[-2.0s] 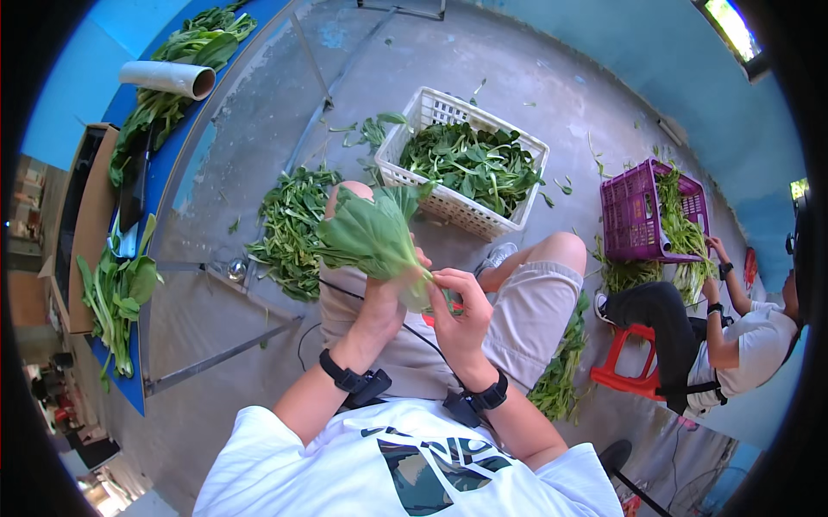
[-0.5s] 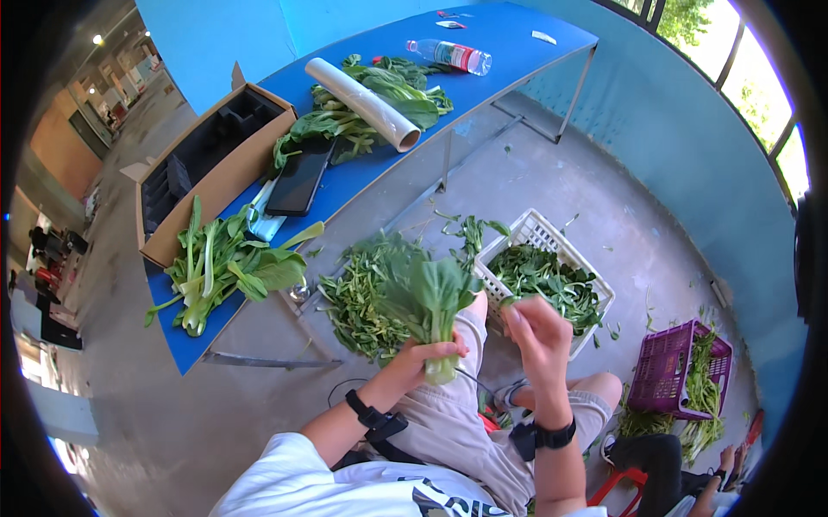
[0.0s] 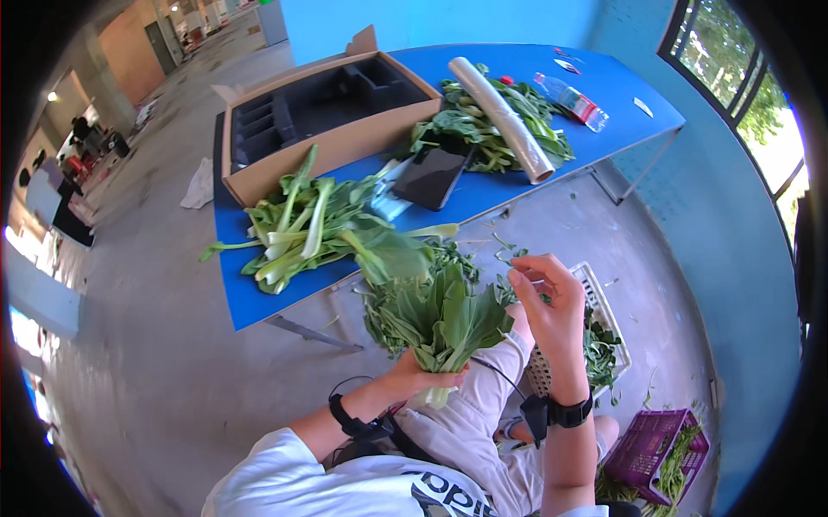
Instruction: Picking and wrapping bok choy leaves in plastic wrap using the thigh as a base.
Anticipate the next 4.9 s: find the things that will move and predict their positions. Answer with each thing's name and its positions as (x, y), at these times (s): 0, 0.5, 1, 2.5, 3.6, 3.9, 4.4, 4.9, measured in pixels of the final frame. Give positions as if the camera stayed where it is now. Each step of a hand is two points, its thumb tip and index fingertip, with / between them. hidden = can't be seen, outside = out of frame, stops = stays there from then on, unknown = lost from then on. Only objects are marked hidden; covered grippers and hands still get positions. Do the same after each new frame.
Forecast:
bunch of bok choy: (444, 333) (158, 262) (155, 294) (243, 252) (276, 249) (280, 242) stops
pile of loose bok choy leaves: (323, 230) (323, 230) (303, 227) (357, 168) (389, 179) stops
roll of plastic wrap: (502, 116) (502, 116) (502, 116) (502, 116) (491, 106) (488, 111) (539, 269) (580, 382)
left hand: (459, 381)/(464, 362) (228, 305)/(213, 278) (208, 316)/(194, 293) (237, 281)/(233, 273) (252, 311)/(237, 210) (274, 421)/(255, 389) (559, 362)/(576, 346) (583, 420)/(592, 421)
right hand: (515, 274)/(514, 264) (486, 307)/(488, 289) (321, 251)/(258, 222) (343, 161)/(319, 147) (479, 146)/(471, 122) (500, 148)/(520, 141) (563, 376)/(608, 332) (578, 450)/(597, 430)

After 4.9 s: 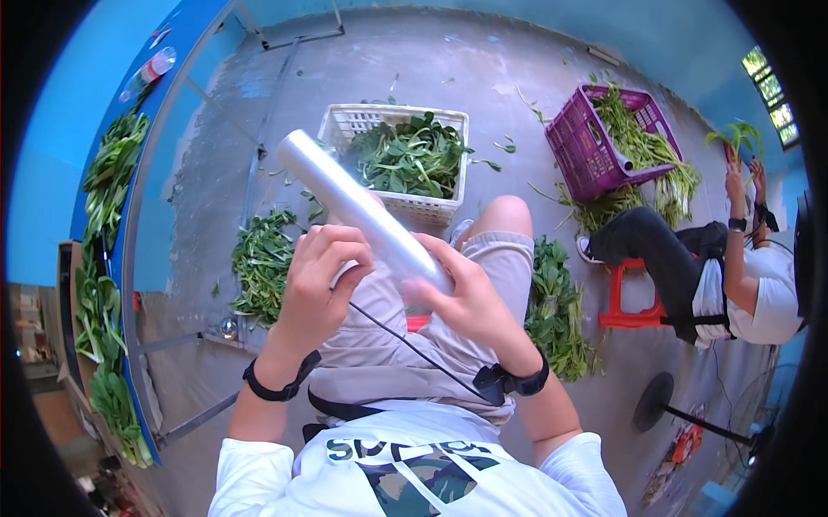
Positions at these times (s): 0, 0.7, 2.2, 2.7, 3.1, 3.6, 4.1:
roll of plastic wrap: (366, 213) (430, 169) (487, 259) (473, 266) (464, 272) (452, 277) (452, 279)
left hand: (360, 264)/(358, 260) (320, 325)/(315, 307) (447, 286)/(448, 276) (435, 315)/(428, 319) (386, 294)/(387, 298) (407, 264)/(425, 275) (397, 254)/(404, 262)
right hand: (405, 289)/(416, 240) (465, 236)/(436, 227) (452, 330)/(460, 288) (439, 332)/(447, 298) (450, 318)/(447, 300) (456, 336)/(446, 312) (458, 343)/(445, 318)

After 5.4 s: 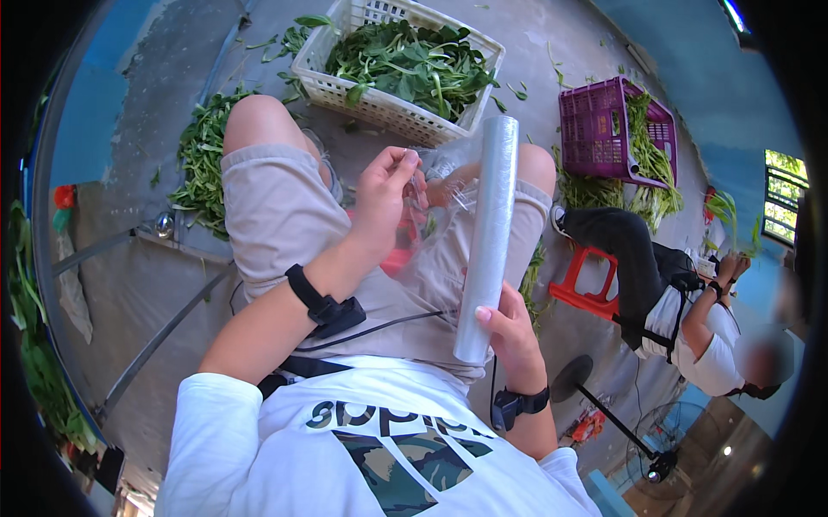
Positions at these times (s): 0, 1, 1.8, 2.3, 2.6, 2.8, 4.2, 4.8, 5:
roll of plastic wrap: (488, 239) (527, 245) (523, 254) (526, 245) stops
sheet of clear plastic wrap: (442, 207) (482, 224) (480, 228) (483, 218) (484, 218) (481, 216) (483, 214) (486, 216) (493, 217)
left hand: (414, 156)/(418, 165) (461, 217)/(453, 219) (438, 220)/(433, 228) (501, 153)/(493, 156) (513, 157)/(509, 151) (508, 143)/(503, 141) (445, 193)/(437, 205) (439, 238)/(434, 236) (484, 183)/(477, 155)
right hand: (478, 312)/(466, 273) (526, 283)/(507, 262) (516, 275)/(527, 252) (511, 261)/(534, 242) (513, 263)/(532, 242) (512, 263)/(530, 241) (521, 254)/(530, 238) stops

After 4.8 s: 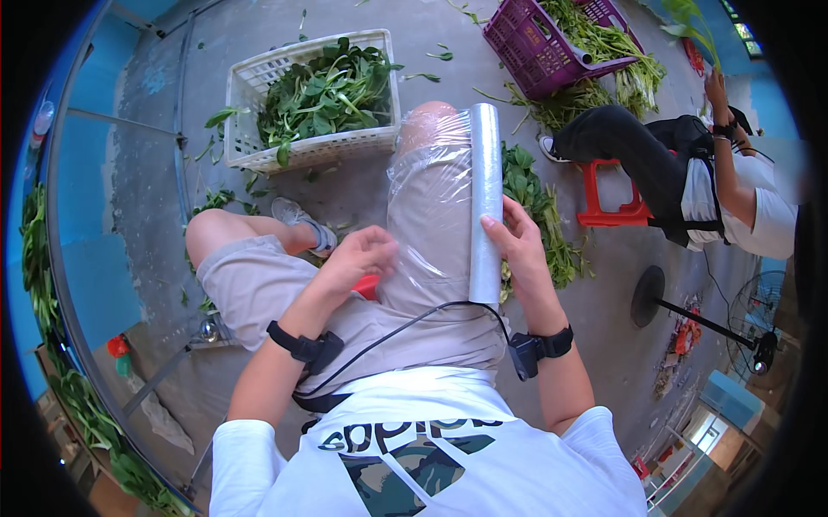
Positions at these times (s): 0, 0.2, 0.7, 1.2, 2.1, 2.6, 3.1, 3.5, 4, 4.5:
roll of plastic wrap: (486, 203) (482, 202) (491, 204) (499, 209) (521, 211) (517, 212) (507, 208) (485, 210) (481, 202) (475, 202)
sheet of clear plastic wrap: (431, 200) (429, 199) (439, 207) (440, 209) (441, 202) (436, 203) (426, 181) (414, 190) (427, 200) (426, 200)
left hand: (394, 245)/(393, 244) (398, 176)/(382, 153) (456, 168)/(442, 126) (452, 169)/(438, 124) (404, 142)/(392, 130) (384, 136)/(386, 141) (356, 119)/(357, 126) (352, 126)/(355, 128) (460, 151)/(461, 118) (451, 153)/(456, 118)
right hand: (482, 217)/(490, 196) (478, 220)/(485, 197) (507, 215)/(493, 200) (500, 211)/(486, 210) (522, 213)/(509, 208) (516, 213)/(505, 209) (508, 209)/(496, 202) (500, 197)/(484, 201) (494, 155)/(492, 158) (466, 121)/(467, 115)

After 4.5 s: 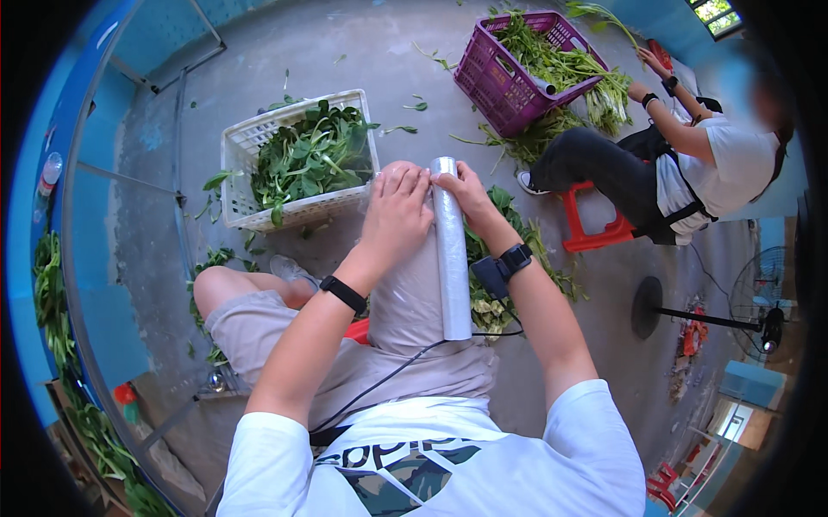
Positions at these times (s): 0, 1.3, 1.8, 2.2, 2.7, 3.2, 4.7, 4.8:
roll of plastic wrap: (452, 248) (497, 256) (530, 294) (579, 335) (539, 281) (297, 215) (53, 212) (53, 212)
sheet of clear plastic wrap: (405, 252) (412, 253) (411, 266) (403, 262) (394, 251) (418, 265) (403, 250) (407, 250)
left hand: (423, 207)/(424, 174) (407, 207)/(406, 180) (400, 205)/(399, 180) (391, 207)/(391, 181) (404, 205)/(388, 165) (423, 202)/(404, 168) (421, 206)/(410, 174) (424, 207)/(414, 175)
right hand: (434, 176)/(436, 169) (528, 198)/(521, 198) (563, 246)/(554, 245) (589, 278)/(583, 278) (586, 223)/(576, 214) (422, 147)/(400, 151) (526, 317)/(527, 308) (537, 329)/(540, 321)

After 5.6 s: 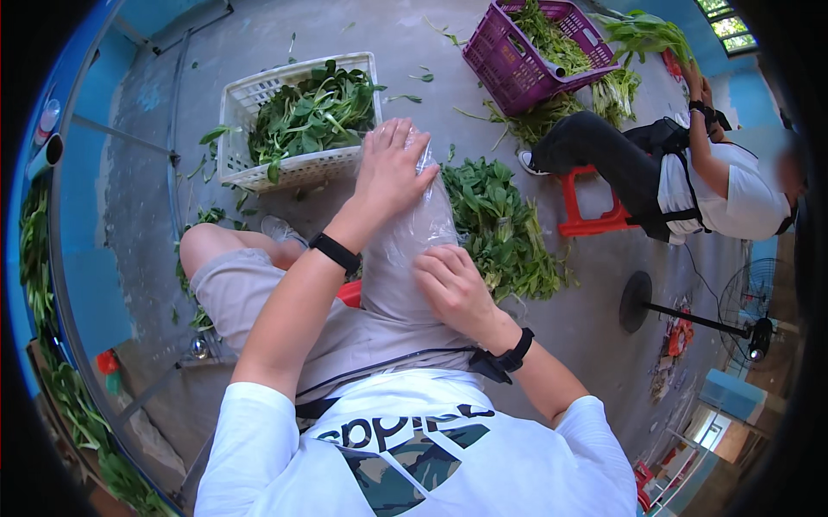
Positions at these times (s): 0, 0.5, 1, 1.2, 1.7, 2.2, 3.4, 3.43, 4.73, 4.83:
right hand: (422, 286)/(419, 274) (409, 313)/(402, 298) (414, 322)/(401, 307) (442, 297)/(432, 282) (465, 272)/(460, 262) (482, 263)/(476, 253) (435, 142)/(433, 148) (435, 142)/(433, 148) (438, 144)/(427, 139) (437, 144)/(427, 139)

